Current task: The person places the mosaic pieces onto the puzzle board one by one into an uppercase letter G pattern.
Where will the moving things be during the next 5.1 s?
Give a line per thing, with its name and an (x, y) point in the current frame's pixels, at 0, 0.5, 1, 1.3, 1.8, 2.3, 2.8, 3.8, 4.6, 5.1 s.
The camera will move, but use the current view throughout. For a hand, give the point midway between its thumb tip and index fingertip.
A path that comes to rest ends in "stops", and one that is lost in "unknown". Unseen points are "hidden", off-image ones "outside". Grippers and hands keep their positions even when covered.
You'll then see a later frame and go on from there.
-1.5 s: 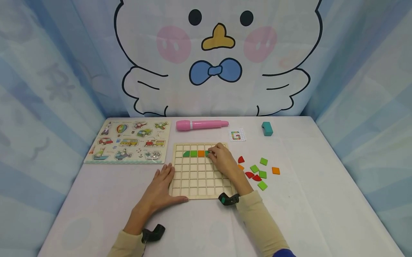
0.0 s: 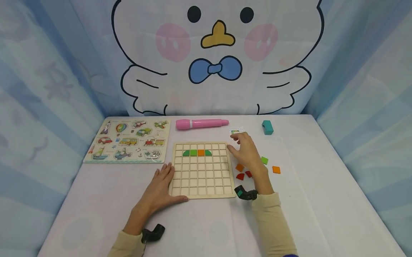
light green square tile: (265, 161) (265, 161) (265, 161) (265, 161) (264, 159) (264, 157) (263, 154) (252, 141) (232, 139) (213, 144)
right hand: (231, 141) (245, 141) (255, 144) (258, 147) (261, 156) (263, 157) (263, 153) (252, 139) (234, 139) (215, 144)

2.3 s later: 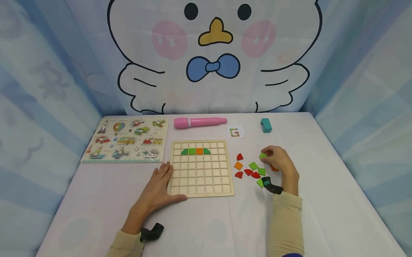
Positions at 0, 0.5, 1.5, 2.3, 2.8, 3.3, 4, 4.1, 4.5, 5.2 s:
light green square tile: (263, 156) (261, 152) (250, 139) (231, 137) (211, 143) (201, 148) (189, 154) (187, 155) (184, 158) (184, 158)
right hand: (262, 155) (262, 151) (251, 138) (232, 137) (214, 142) (204, 148) (192, 153) (190, 154) (186, 157) (186, 157)

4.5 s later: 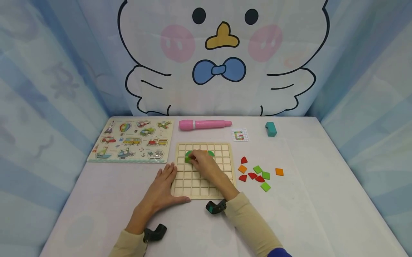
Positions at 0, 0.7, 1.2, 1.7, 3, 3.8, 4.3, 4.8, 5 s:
right hand: (191, 159) (191, 159) (191, 158) (194, 156) (228, 154) (237, 160) (242, 167) stops

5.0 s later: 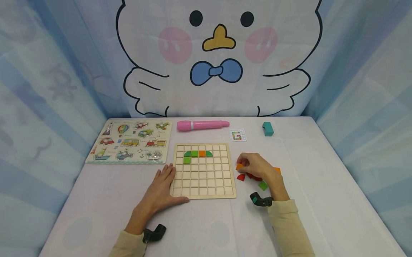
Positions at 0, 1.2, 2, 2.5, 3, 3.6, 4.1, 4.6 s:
orange square tile: (239, 167) (226, 157) (209, 153) (200, 158) (193, 160) (187, 165) stops
right hand: (239, 167) (226, 156) (210, 152) (202, 156) (196, 160) (189, 163) stops

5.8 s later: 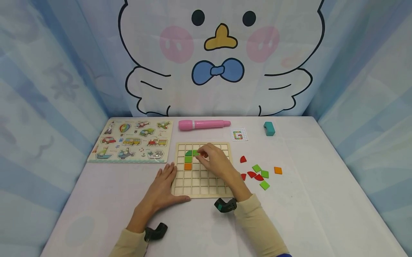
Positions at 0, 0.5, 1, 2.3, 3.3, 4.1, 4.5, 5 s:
light green square tile: (256, 168) (256, 168) hidden (256, 167) (250, 157) (231, 148) (222, 149) (211, 155)
right hand: (199, 155) (215, 149) (232, 148) (257, 164) (250, 158) (231, 148) (224, 149) (213, 154)

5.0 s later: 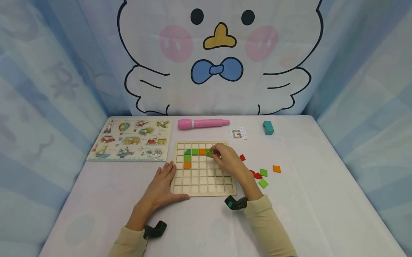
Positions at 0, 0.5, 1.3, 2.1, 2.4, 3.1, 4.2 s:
light green square tile: (210, 153) (201, 159) (189, 170) stops
right hand: (211, 153) (204, 158) (191, 168) (189, 171) (190, 167) (200, 157) (222, 147)

